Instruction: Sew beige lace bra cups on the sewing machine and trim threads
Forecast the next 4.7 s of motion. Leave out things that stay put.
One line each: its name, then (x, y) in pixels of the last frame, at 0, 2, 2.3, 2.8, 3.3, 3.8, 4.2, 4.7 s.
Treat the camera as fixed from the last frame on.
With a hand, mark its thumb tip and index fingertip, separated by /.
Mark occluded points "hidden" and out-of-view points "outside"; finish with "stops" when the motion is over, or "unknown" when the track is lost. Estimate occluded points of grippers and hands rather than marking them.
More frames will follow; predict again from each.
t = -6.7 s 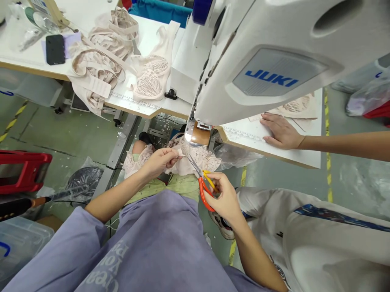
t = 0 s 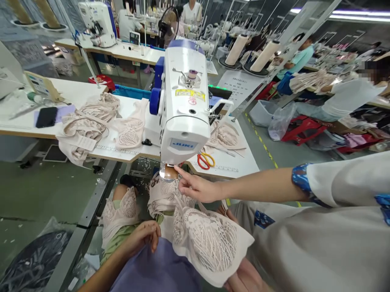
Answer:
beige lace bra: (204, 239) (172, 225) (167, 231) (161, 192) (161, 182) stops
left hand: (157, 226)/(159, 237) (138, 234)/(145, 203) (143, 262)/(153, 210) (170, 221)/(162, 186) (168, 194)/(170, 178) (168, 188)/(169, 173) stops
right hand: (183, 192)/(176, 164) (207, 233)/(193, 203) (185, 222)/(185, 224) (177, 182)/(177, 183) (179, 164)/(177, 161) (177, 161)/(176, 158) stops

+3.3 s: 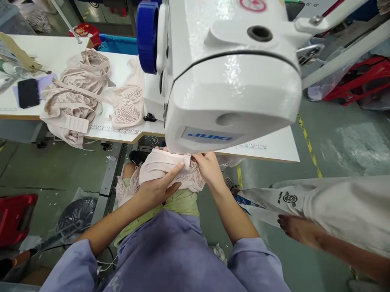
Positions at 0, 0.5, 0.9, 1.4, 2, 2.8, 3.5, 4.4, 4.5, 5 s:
beige lace bra: (168, 170) (168, 166) (169, 166) (169, 166) (170, 166) (178, 166) (190, 195) (200, 213) (198, 213) (198, 216)
left hand: (177, 183)/(178, 164) (176, 177)/(176, 159) (175, 177)/(177, 159) (174, 178)/(177, 159) (171, 179)/(172, 158) (176, 179)/(176, 159) (195, 218)/(192, 188) (185, 208)/(184, 211) (182, 209)/(182, 214) (183, 211)/(181, 218)
right hand: (190, 148)/(187, 142) (186, 142)/(184, 138) (186, 142)/(182, 137) (186, 142)/(184, 139) (193, 141)/(192, 140) (188, 164)/(194, 163) (196, 180)/(194, 185) (198, 211)/(196, 213) (196, 213)/(194, 215) (195, 216)/(192, 217)

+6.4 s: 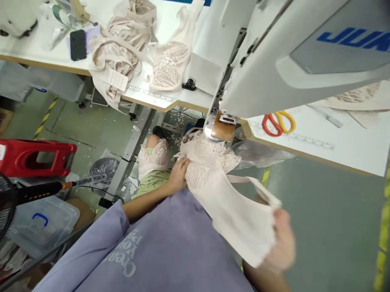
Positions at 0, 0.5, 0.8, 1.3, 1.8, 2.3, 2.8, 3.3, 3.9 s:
red and yellow scissors: (277, 122) (277, 122) (277, 122) (277, 122) (277, 122) (277, 122) (302, 95) (318, 108) (318, 108)
beige lace bra: (216, 188) (231, 160) (209, 155) (198, 153) (246, 149) (246, 149) (246, 149) hidden hidden
beige lace bra: (153, 159) (153, 159) (153, 159) (149, 159) (184, 176) (231, 183) (259, 187) (246, 148) (234, 142)
left hand: (193, 178)/(192, 162) (191, 146)/(194, 144) (194, 156)/(194, 153) (140, 156)/(137, 158) (178, 157)/(174, 159) (222, 170)/(216, 175) (243, 168)/(242, 171) (210, 137)/(214, 126) (211, 134)/(217, 125)
right hand: (251, 196)/(233, 186) (300, 175)/(296, 183) (234, 157)/(243, 152) (208, 149)/(212, 147) (174, 182)/(179, 182) (252, 121)/(244, 127) (320, 78)/(298, 99) (255, 132)/(247, 134) (238, 108)/(237, 113)

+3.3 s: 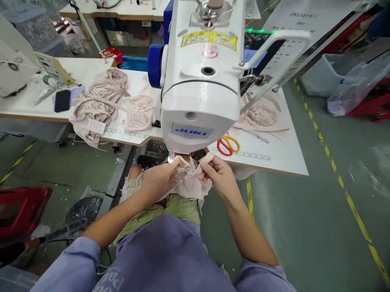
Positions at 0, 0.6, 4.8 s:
left hand: (174, 168)/(177, 158) (173, 166)/(178, 158) (179, 162)/(184, 161)
right hand: (201, 162)/(200, 162) (190, 144)/(191, 147) unknown

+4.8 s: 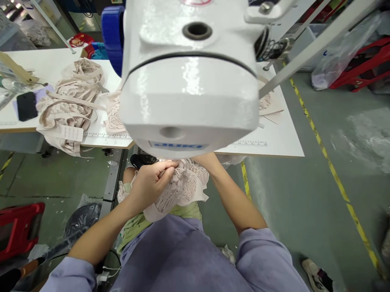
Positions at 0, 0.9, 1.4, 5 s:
left hand: (171, 169)/(177, 166) (161, 169)/(166, 166) (162, 170)/(166, 163) (155, 161)/(153, 172)

